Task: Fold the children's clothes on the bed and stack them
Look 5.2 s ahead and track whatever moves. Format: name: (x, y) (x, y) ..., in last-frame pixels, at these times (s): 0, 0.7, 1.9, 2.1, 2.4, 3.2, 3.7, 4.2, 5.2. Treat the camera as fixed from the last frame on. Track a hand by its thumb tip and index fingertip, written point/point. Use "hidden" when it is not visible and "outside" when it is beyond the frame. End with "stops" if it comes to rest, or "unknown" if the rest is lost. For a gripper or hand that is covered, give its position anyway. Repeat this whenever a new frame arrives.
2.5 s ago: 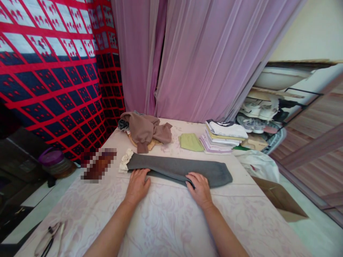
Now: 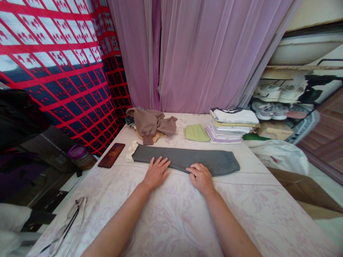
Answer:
left hand: (169, 171)/(172, 162) (177, 173)/(181, 165) (194, 178)/(199, 172) (194, 177)/(200, 172) (194, 177)/(200, 172) (195, 178)/(200, 172) (195, 178)/(200, 171) (180, 160)/(176, 150) (161, 158)/(159, 149)
right hand: (193, 172)/(186, 170) (192, 169)/(187, 166) (204, 159)/(202, 152) (202, 161)/(202, 154) (197, 151)/(196, 145) (197, 148)/(197, 150) (200, 151)/(197, 150) (199, 158)/(198, 151) (181, 161)/(181, 153)

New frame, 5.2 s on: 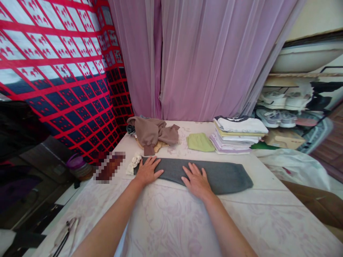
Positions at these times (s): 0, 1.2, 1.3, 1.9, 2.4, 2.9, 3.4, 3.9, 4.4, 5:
gray children's leggings with white lace cuffs: (189, 171) (190, 174) (190, 174) (193, 173) (200, 174) (196, 176) (195, 175) (196, 174) (198, 174) (202, 172)
left hand: (162, 171)/(161, 160) (139, 164)/(134, 162) (140, 163)/(134, 161) (157, 156)/(150, 144) (183, 167)/(178, 144) (167, 170)/(158, 158) (162, 173)/(160, 159) (165, 175)/(164, 160) (168, 177)/(170, 160) (184, 172)/(173, 161)
right hand: (185, 174)/(185, 164) (177, 183)/(176, 171) (177, 183)/(176, 171) (185, 169)/(180, 166) unknown

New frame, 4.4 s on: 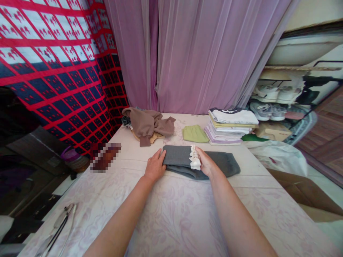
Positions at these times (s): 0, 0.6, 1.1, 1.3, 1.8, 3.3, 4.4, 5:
gray children's leggings with white lace cuffs: (190, 163) (194, 161) (191, 161) (179, 161) (178, 161) (167, 161) (178, 162) (177, 164)
left hand: (163, 166)/(164, 151) (177, 161)/(168, 152) (164, 161)/(165, 147) (151, 161)/(153, 147) (151, 164)/(151, 150) (119, 147)/(116, 145) (126, 153)/(124, 151) unknown
right hand: (192, 149)/(190, 148) (207, 152)/(210, 140) (207, 154)/(211, 142) (193, 156)/(198, 143) (194, 157)/(201, 145) (155, 167)/(154, 161) (198, 154)/(201, 144) (195, 155)/(190, 151)

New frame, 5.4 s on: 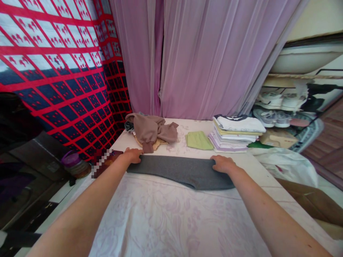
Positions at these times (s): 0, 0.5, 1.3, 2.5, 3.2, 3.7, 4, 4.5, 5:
gray children's leggings with white lace cuffs: (182, 171) (185, 146) (185, 170) (185, 170) (184, 171) stops
left hand: (139, 160)/(144, 156) (133, 148)/(137, 143) (162, 179)/(165, 176) (160, 168)/(158, 159) (159, 167)/(156, 156) (160, 170)/(162, 168) (160, 170)/(162, 167) (159, 170)/(161, 166) (131, 160)/(126, 160)
right hand: (216, 166)/(210, 160) (238, 155)/(232, 148) (213, 179)/(207, 176) (179, 169)/(177, 161) (192, 160)/(191, 163) (188, 163)/(190, 162) (187, 159)/(193, 158) (191, 158)/(191, 151) (176, 166)/(177, 158)

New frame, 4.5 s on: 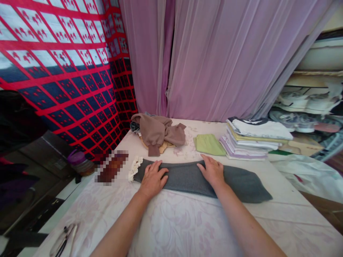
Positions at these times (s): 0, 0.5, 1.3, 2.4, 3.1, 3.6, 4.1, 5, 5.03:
left hand: (165, 176)/(167, 171) (135, 164)/(130, 162) (138, 176)/(138, 159) (160, 175)/(161, 166) (159, 175)/(160, 164) (162, 177)/(160, 164) (162, 177)/(161, 165) (135, 167)/(129, 164) (135, 167)/(129, 165)
right hand: (200, 163)/(200, 156) (183, 172)/(184, 163) (184, 165)/(182, 162) (178, 176)/(176, 167) (250, 174)/(253, 171) (250, 175)/(256, 175) (207, 178)/(207, 168) (161, 179)/(163, 166) (160, 180)/(162, 167)

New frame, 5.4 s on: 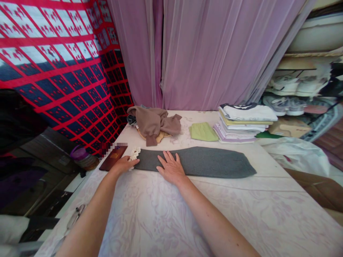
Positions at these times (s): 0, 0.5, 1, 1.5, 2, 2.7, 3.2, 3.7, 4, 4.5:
gray children's leggings with white lace cuffs: (191, 162) (193, 162) (203, 161) (206, 161) (210, 162) (208, 161) stops
left hand: (139, 160)/(133, 162) (146, 149)/(141, 147) (180, 153)/(176, 147) (166, 148)/(165, 144) (183, 161)/(181, 150) (181, 170)/(179, 154) (172, 163)/(170, 153) (167, 169)/(171, 153) (171, 165)/(169, 153) (177, 165)/(174, 149)

